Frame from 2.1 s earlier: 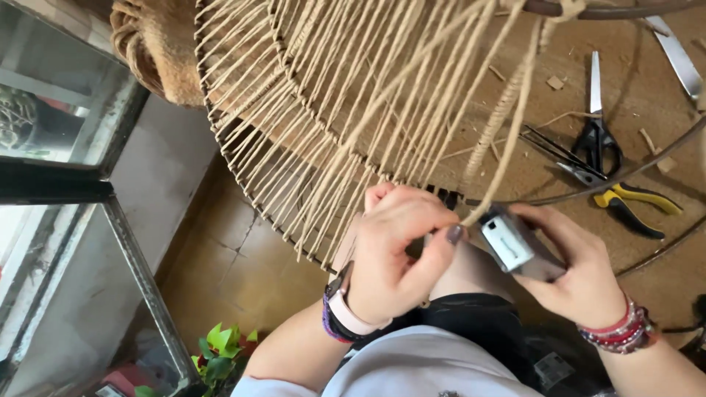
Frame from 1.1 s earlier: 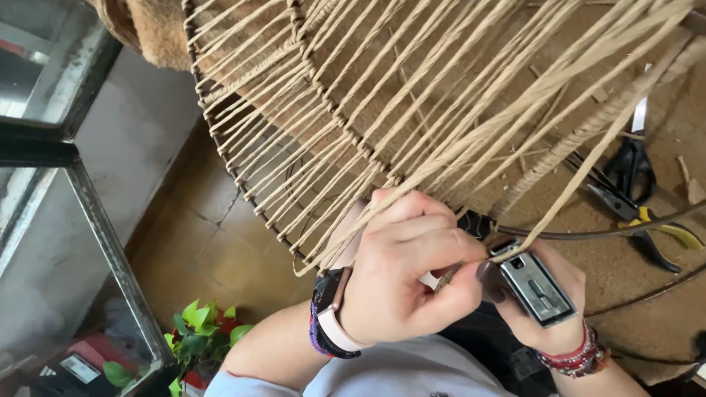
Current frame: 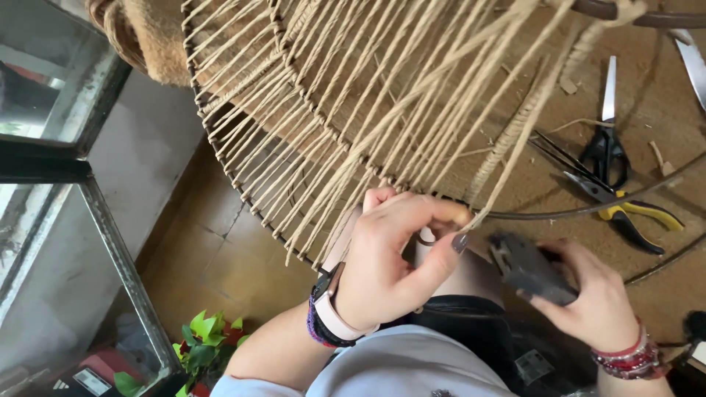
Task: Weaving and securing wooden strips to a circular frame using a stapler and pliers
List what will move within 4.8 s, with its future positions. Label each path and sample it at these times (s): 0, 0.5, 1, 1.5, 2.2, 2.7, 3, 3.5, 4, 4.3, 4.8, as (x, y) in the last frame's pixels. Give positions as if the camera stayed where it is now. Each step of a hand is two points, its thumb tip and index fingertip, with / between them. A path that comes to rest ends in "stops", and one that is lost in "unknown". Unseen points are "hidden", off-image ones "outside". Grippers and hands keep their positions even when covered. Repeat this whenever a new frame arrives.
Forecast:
grey plier stapler: (532, 270) (561, 222) (553, 220) stops
yellow and black pliers: (613, 204) (613, 204) (642, 229) (558, 272) (551, 277) (535, 282) (525, 289) (524, 285) (524, 278) (549, 266) (601, 211)
left hand: (455, 240)/(468, 227) (488, 245)/(496, 231) (488, 239)/(501, 247) (488, 232)/(500, 237) (504, 235)/(501, 226) (474, 234)/(482, 240) (458, 236)/(466, 236) (460, 236)/(470, 237) (470, 226)/(479, 235) (468, 235)/(478, 239) (488, 241)/(485, 245)
right hand: (523, 295)/(539, 249) (567, 235)/(593, 210) (658, 256)/(668, 234) (566, 304)/(566, 249) (563, 312)/(560, 259) (547, 315)/(511, 314) (531, 316)/(495, 317) (534, 314)/(503, 297) (537, 303)/(522, 295) (551, 300)/(549, 259) (590, 227)/(624, 223)

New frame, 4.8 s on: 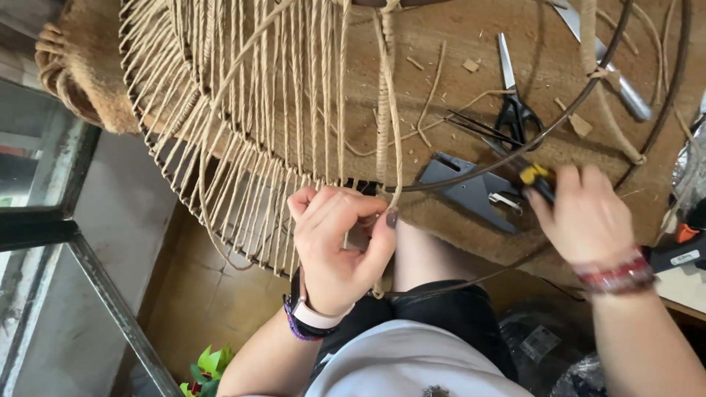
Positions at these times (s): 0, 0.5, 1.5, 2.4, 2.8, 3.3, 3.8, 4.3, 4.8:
grey plier stapler: (472, 189) (470, 192) (390, 222) (390, 221) (399, 220) (450, 227) (463, 196) stops
yellow and black pliers: (532, 173) (516, 157) (516, 157) (516, 157) (516, 157) (516, 157) (516, 157) (525, 159) (590, 203)
tan twisted cord strand: (395, 119) (391, 122) (389, 105) (386, 114) (389, 106) (391, 100) (400, 114) (395, 113) (390, 114)
left hand: (387, 214)/(386, 218) (373, 219)/(381, 221) (333, 209)/(348, 220) (334, 206)/(344, 212) (337, 206)/(349, 208) (343, 206)/(365, 222) (382, 217)/(393, 201) (388, 199)/(387, 206) (383, 199)/(377, 220)
right hand: (529, 191)/(559, 181) (490, 230)/(509, 179) (424, 253)/(424, 212) (419, 249)/(422, 218) (430, 239)/(436, 224) (473, 267)/(486, 214) (509, 198)/(524, 163) (543, 173)/(552, 155) (584, 211)/(581, 182)

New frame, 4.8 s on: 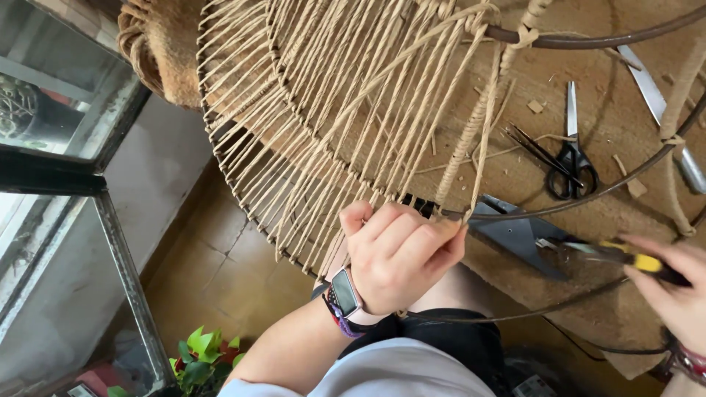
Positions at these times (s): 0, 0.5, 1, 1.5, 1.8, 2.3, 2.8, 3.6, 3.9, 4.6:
yellow and black pliers: (637, 259) (547, 282) (522, 273) (521, 274) (511, 266) (509, 265) (506, 257) (511, 277) (518, 278) (493, 278)
left hand: (458, 215)/(448, 234) (452, 226)/(457, 220) (457, 221)/(466, 214) (453, 223)/(462, 218) (453, 225)/(457, 221) (453, 229)/(457, 225) (452, 232)/(457, 226) (449, 227)/(454, 224) (450, 229)/(455, 221) (429, 230)/(436, 230)
right hand: (624, 266)/(627, 236) (534, 313)/(500, 272) (526, 305)/(511, 247) (519, 303)/(513, 250) (505, 292)/(501, 242) (505, 292)/(496, 239) (504, 284)/(490, 238) (516, 303)/(507, 257) (523, 304)/(519, 264) (491, 303)/(468, 310)

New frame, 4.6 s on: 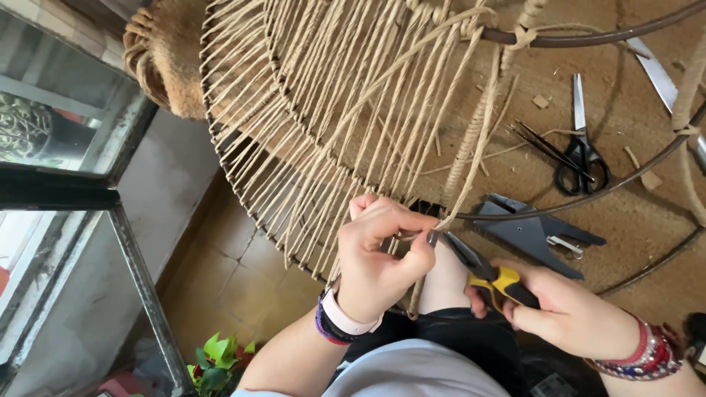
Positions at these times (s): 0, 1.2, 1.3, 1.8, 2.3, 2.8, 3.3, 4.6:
grey plier stapler: (528, 230) (528, 230) (528, 230) (528, 230) (528, 230) (528, 230) (528, 230) (491, 253)
yellow and black pliers: (496, 279) (518, 267) (519, 266) (511, 266) (508, 237) (499, 237) (586, 264) (569, 188)
tan twisted cord strand: (482, 138) (481, 136) (480, 137) (484, 138) (480, 140) (481, 144) (472, 149) (460, 135)
left hand: (429, 233)/(435, 233) (432, 232)/(441, 231) (432, 231)/(439, 231) (434, 234)/(448, 232) (432, 237)/(439, 226) (432, 238)/(438, 246) (439, 237)/(449, 254) (397, 226)/(405, 228)
right hand: (497, 303)/(474, 311) (528, 291)/(518, 246) (530, 289)/(518, 247) (515, 295)/(494, 250) (518, 257)/(501, 216) (517, 259)/(498, 214) (600, 292)/(602, 255) (476, 276)/(480, 259)

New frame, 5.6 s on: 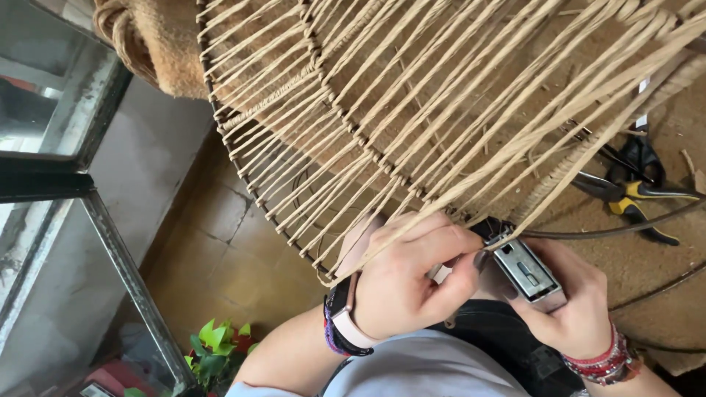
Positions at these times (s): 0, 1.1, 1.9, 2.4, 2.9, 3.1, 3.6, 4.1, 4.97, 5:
grey plier stapler: (527, 271) (582, 278) (586, 234) stops
yellow and black pliers: (627, 197) (627, 197) (627, 197) (627, 197) (643, 214) (668, 222) (618, 292) (615, 293) (591, 299) (591, 299)
tan twisted cord strand: (596, 151) (597, 156) (617, 169) (608, 169) (600, 160) (605, 165) (609, 155) (617, 156) (601, 148) (600, 149)
left hand: (472, 255)/(480, 251) (502, 260)/(512, 229) (554, 269)/(562, 279) (539, 275)/(547, 279) (545, 267)/(561, 273) (555, 270)/(567, 275) (556, 262)/(569, 267) (564, 250)/(578, 266) (531, 258)/(539, 264) (530, 258)/(537, 264)
right hand: (508, 286)/(520, 247) (572, 298)/(596, 252) (642, 236)/(647, 206) (624, 233)/(675, 209) (633, 229)/(664, 199) (656, 245)/(685, 222) (611, 312)/(612, 263) (610, 316)/(612, 271) (591, 328)/(555, 312) (588, 332)/(555, 319)

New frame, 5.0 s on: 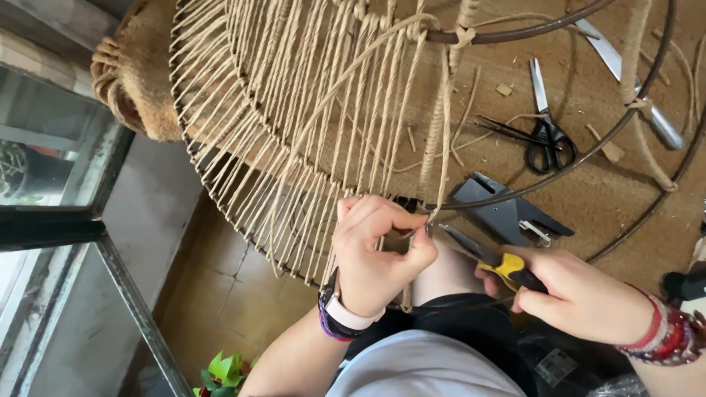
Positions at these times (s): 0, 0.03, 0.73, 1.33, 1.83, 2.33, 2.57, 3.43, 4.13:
grey plier stapler: (504, 210) (504, 210) (504, 210) (504, 210) (502, 219) (547, 309) (507, 268) (469, 395) (458, 310)
yellow and black pliers: (503, 266) (501, 266) (496, 247) (587, 187) (577, 179) stops
tan twisted cord strand: (447, 132) (447, 133) (440, 133) (438, 146) (435, 137) (447, 157) (444, 173) (444, 230) (430, 220)
left hand: (419, 228)/(420, 230) (418, 229)/(419, 231) (410, 226)/(413, 231) (423, 238)/(440, 242) (426, 234)/(421, 214) (421, 265)/(428, 266) (414, 279)/(417, 279) (395, 315)/(368, 265) (379, 312)/(389, 314)
right hand: (517, 296)/(487, 287) (515, 300)/(485, 292) (508, 262)/(495, 245) (579, 210)/(614, 199) (513, 254)/(549, 221) (577, 340)/(549, 281) (522, 311)/(468, 237) outside/(438, 359) (476, 319)/(469, 280)

